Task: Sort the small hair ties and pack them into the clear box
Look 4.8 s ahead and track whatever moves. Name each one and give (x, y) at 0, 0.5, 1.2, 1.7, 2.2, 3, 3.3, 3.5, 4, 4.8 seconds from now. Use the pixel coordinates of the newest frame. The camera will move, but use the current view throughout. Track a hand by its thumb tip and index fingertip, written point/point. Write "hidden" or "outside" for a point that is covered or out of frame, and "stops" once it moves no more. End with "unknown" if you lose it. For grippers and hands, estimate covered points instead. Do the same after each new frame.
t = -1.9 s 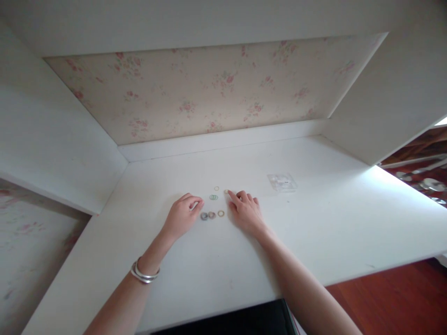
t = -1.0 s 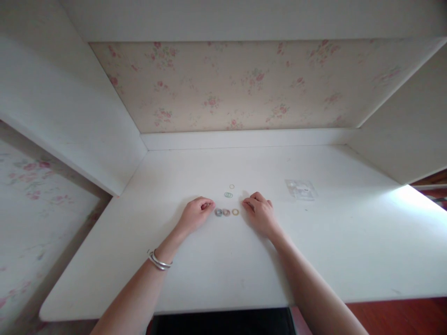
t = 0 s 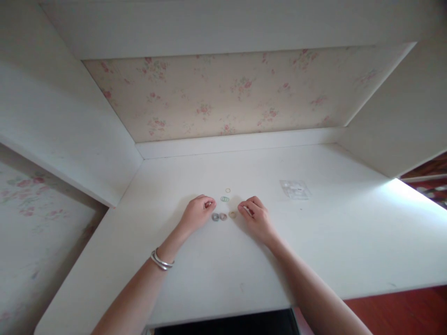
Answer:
yellow hair tie: (228, 190) (229, 191) (233, 214) stops
green hair tie: (226, 199) (226, 199) (226, 199) (226, 199) (226, 199) (229, 199) (242, 210) (240, 215) stops
green hair tie: (223, 198) (223, 198) (223, 198) (223, 198) (223, 198) (223, 198) (223, 198) (223, 198) (229, 200) (245, 214)
left hand: (215, 203)/(217, 205) (231, 191)/(230, 194) (233, 213)/(233, 217) (237, 214)/(235, 218) (205, 203)/(204, 204) (203, 207)/(205, 209) (204, 208)/(205, 210) (209, 205)/(210, 206) (227, 201)/(227, 202) (243, 215)/(241, 219)
right hand: (242, 207)/(238, 209) (247, 202)/(244, 202) (248, 202)/(244, 200) (247, 203)/(243, 201) (243, 205)/(240, 204) (231, 199)/(228, 200) (246, 212)/(241, 212) (246, 217)/(240, 217) (252, 212)/(246, 211) (253, 210)/(247, 211)

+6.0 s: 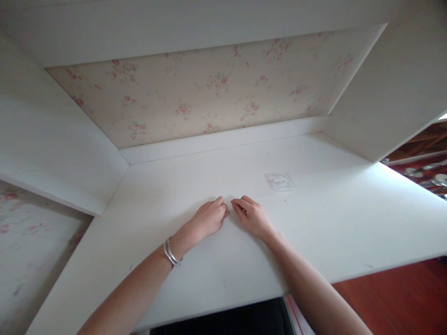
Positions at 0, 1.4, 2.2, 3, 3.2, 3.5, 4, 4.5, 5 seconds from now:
clear plastic compartment box: (279, 182) (279, 182) (279, 182) (279, 182) (279, 182) (279, 182) (262, 178) (205, 192) (203, 194)
clear plastic lid: (279, 181) (279, 181) (279, 181) (279, 181) (279, 181) (279, 181) (262, 176) (204, 189) (203, 192)
left hand: (227, 212)/(226, 216) (186, 211)/(190, 211) (185, 211)/(190, 211) (185, 211)/(189, 211) (185, 211)/(190, 211) (185, 211)/(189, 211) (182, 209)/(186, 207) (208, 204)/(196, 181) (206, 204)/(199, 183)
right hand: (236, 205)/(230, 205) (227, 211)/(225, 214) (225, 214)/(222, 216) (229, 209)/(228, 208) (249, 193)/(252, 189) (270, 185)/(284, 173) (252, 179)/(260, 173) (204, 193)/(210, 183) (211, 186)/(211, 186)

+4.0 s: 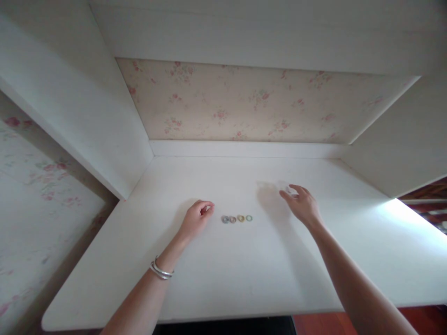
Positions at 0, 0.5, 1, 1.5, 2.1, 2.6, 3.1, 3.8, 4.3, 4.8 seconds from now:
clear plastic compartment box: (290, 193) (234, 196) (233, 198) (228, 196) (231, 199) stops
clear plastic lid: (290, 191) (234, 193) (235, 195) (280, 194) (288, 202) stops
blue hair tie: (225, 220) (225, 220) (225, 220) (225, 220) (225, 220) (225, 220) (225, 220) (227, 219) (227, 219) (232, 203)
left hand: (214, 208)/(215, 206) (237, 208)/(229, 183) (236, 207)/(231, 186) (231, 205)/(225, 186) (231, 208)/(228, 189) (232, 209)/(228, 190) (225, 221)/(228, 220) (227, 222)/(230, 220) (227, 218)/(229, 219) (233, 201)/(234, 201)
right hand: (282, 191)/(287, 187) (237, 196)/(240, 188) (246, 191)/(242, 191) (290, 193)/(285, 196) (300, 203)/(298, 203) (302, 205)/(299, 203) (278, 204)/(274, 202) (273, 205)/(269, 204) stops

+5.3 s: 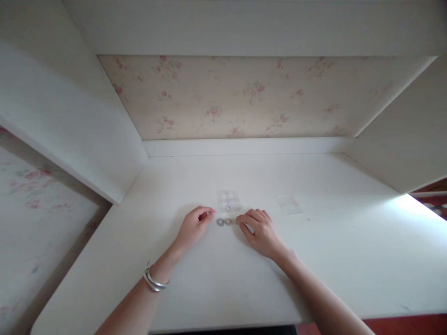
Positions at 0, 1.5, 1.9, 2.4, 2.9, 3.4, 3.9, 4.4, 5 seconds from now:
left hand: (214, 213)/(216, 214) (220, 226)/(223, 226) (221, 224)/(223, 225) (223, 224)/(224, 225) (217, 210)/(217, 214) (226, 202)/(226, 203) (217, 217)/(218, 219) (220, 228)/(224, 229) (218, 215)/(219, 217)
right hand: (243, 223)/(238, 220) (237, 203)/(234, 203) (241, 207)/(237, 207) (239, 211)/(235, 213) (227, 227)/(223, 226) (227, 226)/(227, 228) (227, 225)/(223, 224) (232, 207)/(229, 206) (230, 220)/(227, 220)

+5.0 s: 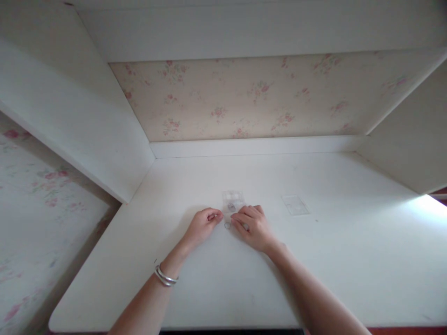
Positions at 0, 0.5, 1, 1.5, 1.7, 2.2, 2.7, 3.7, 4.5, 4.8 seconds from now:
left hand: (223, 215)/(225, 216) (233, 203)/(234, 203) (222, 214)/(224, 215) (220, 214)/(223, 216) (220, 214)/(222, 215) (227, 216)/(230, 222) (227, 216)/(229, 220) (234, 225)/(238, 225) (241, 202)/(242, 202) (234, 205)/(235, 205)
right hand: (236, 220)/(232, 220) (232, 229)/(230, 232) (230, 229)/(230, 231) (228, 231)/(229, 235) (233, 221)/(231, 223) (230, 219)/(227, 220) (238, 211)/(235, 210) (245, 207)/(243, 207) (240, 226)/(239, 230) (240, 225)/(238, 230)

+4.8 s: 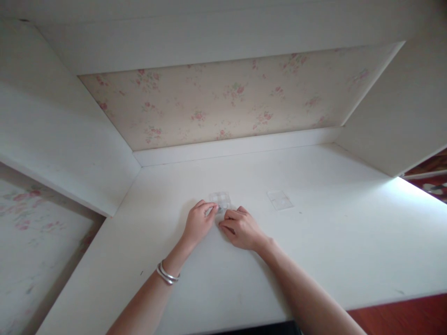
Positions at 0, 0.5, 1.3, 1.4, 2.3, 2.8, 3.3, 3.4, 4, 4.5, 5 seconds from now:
pink hair tie: (221, 224) (221, 224) (221, 224) (221, 224) (221, 225) (223, 216) (224, 210) (224, 210) hidden hidden hidden
left hand: (217, 207)/(219, 207) (219, 227)/(222, 226) (216, 220)/(219, 223) (215, 216)/(217, 218) (217, 215)/(221, 215) (216, 223)/(221, 224) (219, 230)/(223, 233) (219, 229)/(222, 232) (219, 210)/(221, 211) (221, 204)/(223, 205) (223, 225)/(227, 224)
right hand: (224, 226)/(223, 232) (229, 209)/(225, 208) (230, 211)/(227, 212) (227, 220)/(224, 221) (226, 229)/(223, 231) (226, 218)/(222, 219) (233, 205)/(231, 203) (235, 204)/(232, 202) (226, 229)/(225, 231) (223, 233)/(223, 236) (231, 207)/(228, 207)

